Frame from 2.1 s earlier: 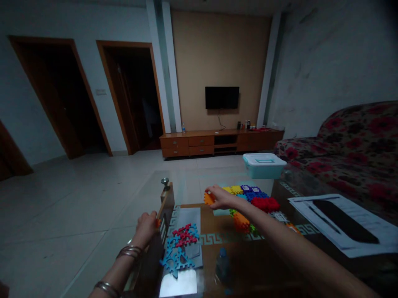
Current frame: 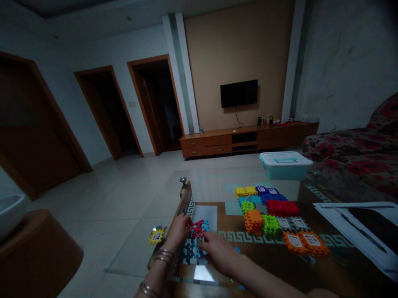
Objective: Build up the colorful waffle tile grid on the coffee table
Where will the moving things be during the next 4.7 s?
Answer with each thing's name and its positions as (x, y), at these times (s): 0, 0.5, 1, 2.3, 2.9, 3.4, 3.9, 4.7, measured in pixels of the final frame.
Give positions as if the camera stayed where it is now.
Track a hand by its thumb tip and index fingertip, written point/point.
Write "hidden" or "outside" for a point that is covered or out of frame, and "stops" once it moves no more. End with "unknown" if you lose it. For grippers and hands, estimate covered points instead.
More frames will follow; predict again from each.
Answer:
blue triangular waffle tile: (197, 251) (219, 244) (230, 255) (267, 255) (264, 248) (261, 249) (265, 245) (273, 240)
blue triangular waffle tile: (188, 253) (197, 249) (214, 242) (253, 240) hidden hidden hidden hidden
blue triangular waffle tile: (205, 226) (205, 226) (205, 226) (205, 226) (205, 226) (205, 226) (205, 226) (214, 230)
left hand: (187, 232)/(191, 227) (191, 263)/(200, 245) (207, 259)/(215, 255) (250, 251)/(256, 247) (249, 252)/(258, 237) (242, 255)/(252, 237) (186, 230)/(188, 226) (178, 237)/(181, 230)
right hand: (207, 254)/(202, 253) (225, 264)/(220, 261) (245, 269)/(238, 262) (282, 258)/(275, 260) (278, 254)/(271, 250) (273, 252)/(267, 251) (260, 240)/(251, 239) (217, 237)/(216, 230)

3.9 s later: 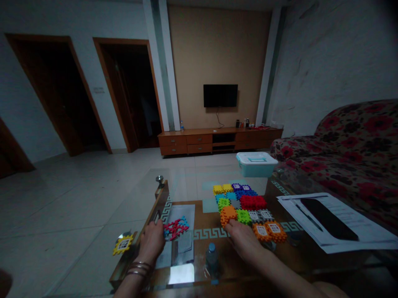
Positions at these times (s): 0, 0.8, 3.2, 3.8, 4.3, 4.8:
blue triangular waffle tile: (240, 240) (249, 234) stops
blue triangular waffle tile: (183, 223) (191, 231) hidden hidden hidden hidden
left hand: (160, 235)/(163, 229) (150, 244)/(154, 235) (238, 236)/(244, 238) (236, 234)/(239, 227) unknown
right hand: (234, 236)/(226, 236) (193, 238)/(193, 230) (257, 249)/(253, 243) (255, 232)/(250, 229) (255, 231)/(247, 226) (260, 224)/(255, 217)

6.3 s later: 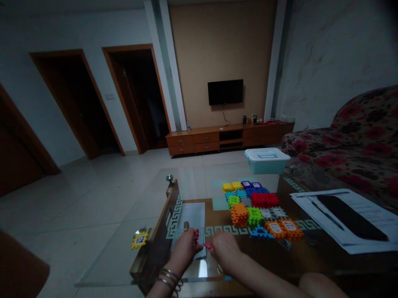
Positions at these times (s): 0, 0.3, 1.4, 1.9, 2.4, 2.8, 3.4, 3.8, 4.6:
red triangular waffle tiles: (200, 241) (200, 241) (207, 244) (220, 239) (233, 235) (238, 233) (238, 231) (238, 229) (246, 231)
yellow waffle tile with white label: (140, 239) (140, 239) (140, 239) (140, 239) (140, 239) (150, 232) (231, 231) (272, 204) (269, 207)
left hand: (198, 249)/(197, 241) (189, 246)/(198, 233) (204, 254)/(206, 246) (204, 249)/(207, 242) (180, 234)/(182, 225) (146, 232)/(148, 233) (234, 240)/(235, 221) (229, 234)/(236, 227) (243, 230)/(247, 235)

